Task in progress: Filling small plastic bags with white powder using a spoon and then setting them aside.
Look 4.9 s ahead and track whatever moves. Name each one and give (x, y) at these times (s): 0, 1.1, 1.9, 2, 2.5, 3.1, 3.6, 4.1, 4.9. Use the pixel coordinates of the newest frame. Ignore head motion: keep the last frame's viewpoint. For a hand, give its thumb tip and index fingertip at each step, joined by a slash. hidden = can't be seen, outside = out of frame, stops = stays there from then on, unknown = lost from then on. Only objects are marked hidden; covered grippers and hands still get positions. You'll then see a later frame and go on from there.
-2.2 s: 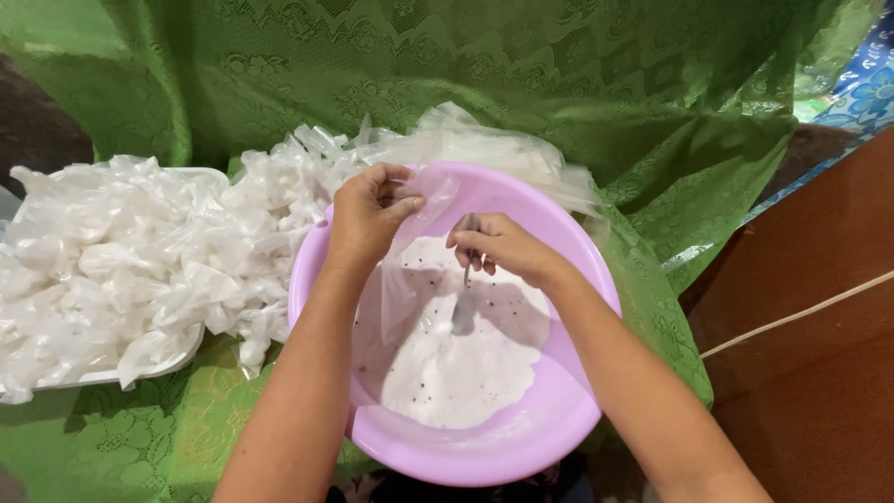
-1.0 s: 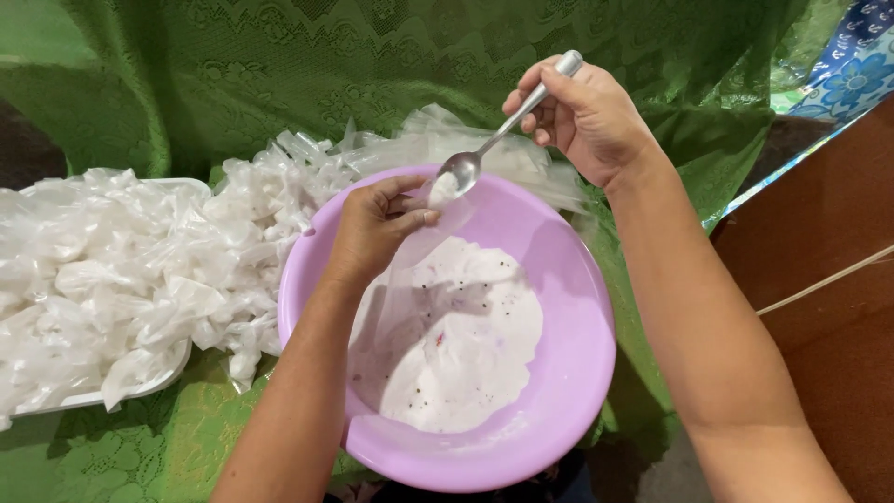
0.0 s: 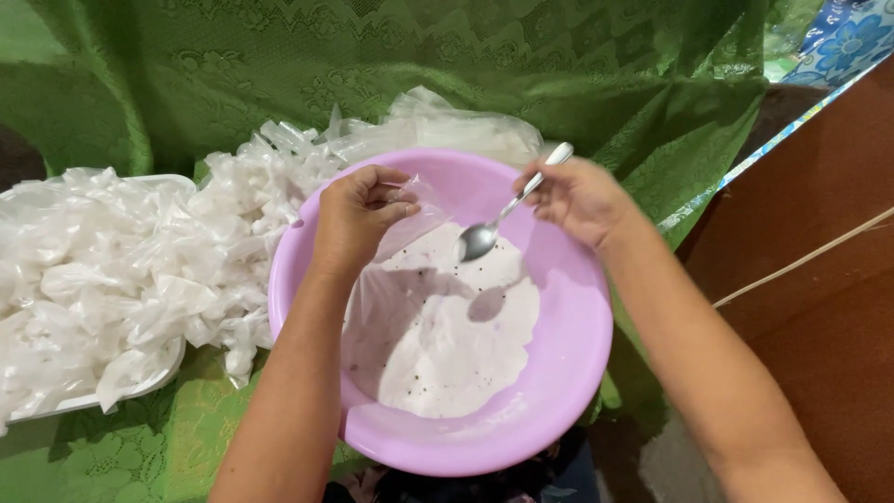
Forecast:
metal spoon: (508, 208) (449, 206) (506, 123) (503, 147) (436, 212) (490, 125) (465, 311) stops
small clear plastic bag: (388, 249) (387, 239) (387, 244) (388, 244) (384, 243) (389, 241) (401, 225) (436, 161) (466, 193)
left hand: (415, 214)/(408, 175) (407, 206)/(394, 173) (402, 199)/(395, 176) (401, 197)/(394, 175) (401, 206)/(394, 174) (398, 197)/(391, 176) (410, 162)/(397, 139) (462, 172)/(466, 166) (470, 203)/(449, 219)
right hand: (538, 164)/(526, 171) (462, 183)/(453, 190) (538, 72)/(520, 92) (524, 111)/(513, 124) (473, 182)/(460, 188) (519, 81)/(505, 99) (440, 162)/(444, 163) (464, 70)/(467, 75) (522, 134)/(513, 169)

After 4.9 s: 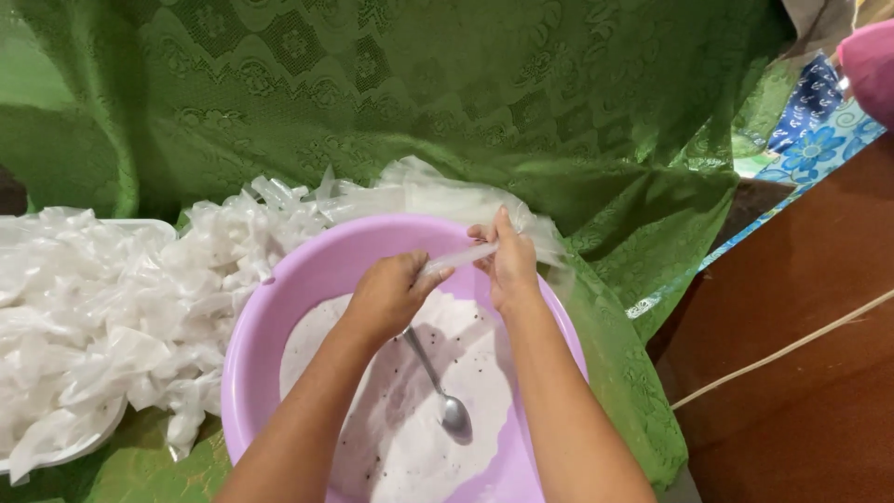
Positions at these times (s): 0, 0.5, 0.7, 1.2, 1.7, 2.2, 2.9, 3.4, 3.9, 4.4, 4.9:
metal spoon: (436, 383) (436, 383) (436, 383) (436, 383) (436, 383) (436, 383) (436, 383) (437, 378) (426, 278) (487, 247) (528, 183)
small clear plastic bag: (444, 263) (408, 258) (425, 274) (404, 246) (340, 196) hidden hidden hidden hidden hidden hidden
small clear plastic bag: hidden hidden hidden hidden hidden hidden (410, 272) (336, 223) (345, 248) (383, 274) (398, 280)
left hand: (447, 274)/(425, 287) (396, 234)/(396, 237) (412, 288)/(416, 279) (400, 251)/(403, 245) (363, 196)/(360, 212) (350, 196)/(348, 193) (411, 263)/(370, 244) (325, 186)/(315, 193) (350, 202)/(333, 212) (396, 265)/(391, 246) (424, 261)/(419, 234)
right hand: (503, 210)/(492, 242) (407, 260)/(413, 276) (425, 248)/(433, 262) (398, 269)/(406, 265) (389, 295)/(392, 290) (392, 294)/(389, 288) (401, 263)/(398, 255) (414, 345)/(412, 329) (448, 242)/(438, 249) (521, 211)/(506, 214) (574, 142)/(565, 148)

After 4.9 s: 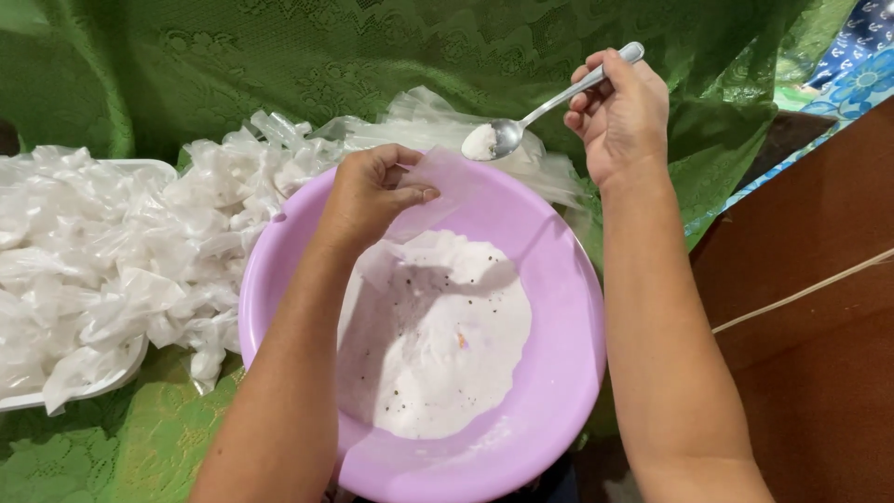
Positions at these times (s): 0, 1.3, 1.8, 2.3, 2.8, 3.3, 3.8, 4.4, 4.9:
metal spoon: (550, 105) (530, 139) (447, 238) (521, 89) (446, 209) (501, 181) (512, 111) (450, 189) (493, 77)
small clear plastic bag: (408, 217) (386, 211) (395, 209) (401, 208) (376, 191) (386, 212) (388, 208) stops
left hand: (435, 196)/(429, 168) (407, 178)/(398, 143) (414, 185)/(402, 140) (427, 188)/(421, 142) (386, 156)/(372, 117) (405, 180)/(399, 139) (406, 175)/(396, 136) (400, 169)/(388, 130) (399, 171)/(390, 135)
right hand: (603, 58)/(593, 65) (581, 79)/(566, 89) (474, 193)/(465, 200) (589, 23)/(571, 33) (475, 172)/(469, 177) (540, 130)/(525, 136) (568, 44)/(547, 55) (489, 150)/(476, 156) (567, 36)/(547, 33)

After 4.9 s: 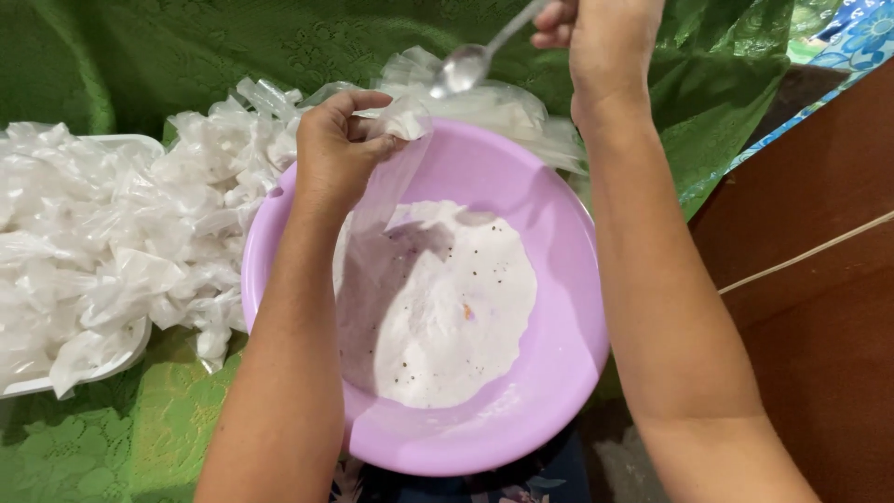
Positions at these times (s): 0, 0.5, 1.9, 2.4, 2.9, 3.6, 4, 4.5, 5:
metal spoon: (506, 34) (444, 283) stops
small clear plastic bag: (387, 179) (394, 184) (476, 129) (451, 161) (420, 179) (431, 159) (431, 154) hidden hidden
left hand: (401, 141)/(390, 102) (411, 147)/(400, 107) (450, 175)/(450, 186) (416, 183)/(403, 172) (417, 178)/(429, 168) (429, 166)/(427, 164) (447, 133)/(446, 156) (271, 72)/(242, 59) (324, 90)/(337, 83)
right hand: outside (473, 176)/(486, 154) (421, 145)/(422, 151) (517, 110)/(516, 134) (447, 170)/(448, 157) (438, 176)/(443, 173) (438, 147)/(451, 147) (500, 343)/(498, 309) (506, 341)/(503, 311)

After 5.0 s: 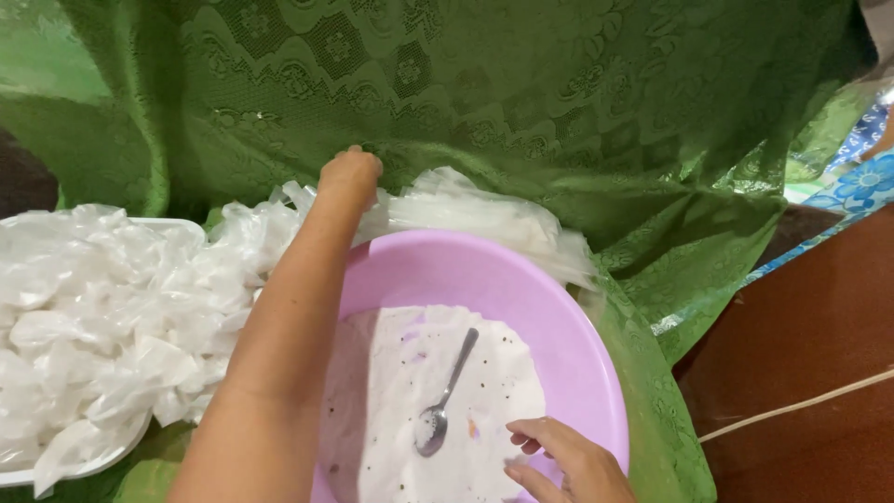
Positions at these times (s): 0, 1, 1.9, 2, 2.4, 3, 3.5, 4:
metal spoon: (447, 394) (447, 394) (447, 394) (447, 394) (438, 391) (497, 392) (568, 293) (584, 249)
small clear plastic bag: hidden (387, 196) (458, 284) (467, 262) (417, 264) (428, 284) (427, 307) (441, 315)
left hand: (358, 192)/(371, 186) (378, 173)/(380, 181) (503, 283)/(485, 206) (515, 301)/(480, 280) (423, 255)/(418, 241) (442, 285)/(430, 273) (453, 299)/(430, 300) (453, 291)/(450, 274)
right hand: (509, 468)/(507, 431) (506, 461)/(506, 431) (436, 303)/(445, 323) (437, 295)/(433, 301) (447, 383)/(434, 381) (512, 380)/(511, 383) (593, 290)/(574, 287) (598, 247)/(588, 240)

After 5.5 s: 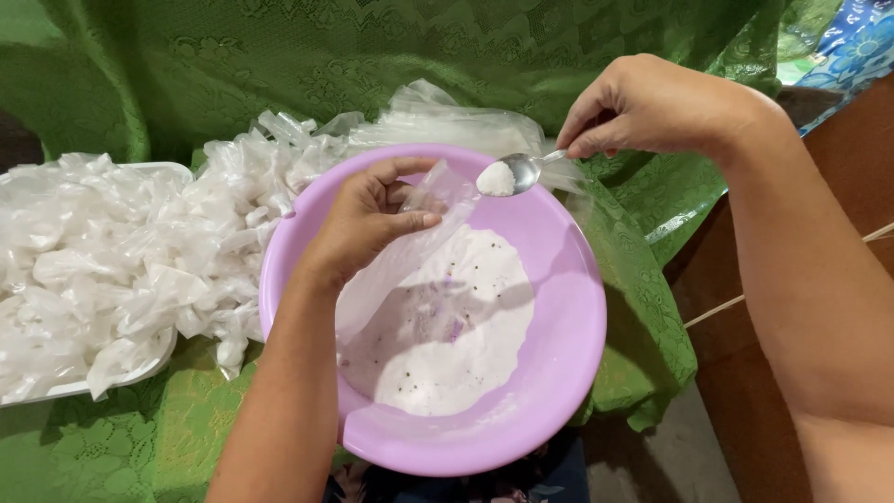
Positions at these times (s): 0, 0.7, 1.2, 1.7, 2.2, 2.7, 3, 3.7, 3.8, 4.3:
metal spoon: (552, 156) (543, 151) (497, 165) (508, 156) (504, 161) (485, 153) (470, 143) (468, 151) (467, 155) (449, 161)
small clear plastic bag: (408, 245) (417, 253) (405, 259) (388, 250) (381, 242) (391, 244) (387, 245) (389, 252) (389, 252) (389, 260)
left hand: (437, 224)/(434, 165) (445, 240)/(447, 174) (445, 230)/(446, 167) (402, 205)/(393, 148) (410, 206)/(391, 147) (426, 208)/(407, 145) (418, 194)/(394, 134) (427, 198)/(400, 136) (423, 201)/(397, 136) (439, 204)/(399, 119)
right hand: (574, 156)/(557, 155) (565, 150)/(551, 152) (514, 162)/(509, 158) (519, 163)/(519, 160) (518, 182)/(508, 161) (511, 152)/(509, 156) (501, 133)/(486, 139) (498, 141)/(484, 148) (494, 143)/(478, 159) (499, 141)/(470, 159)

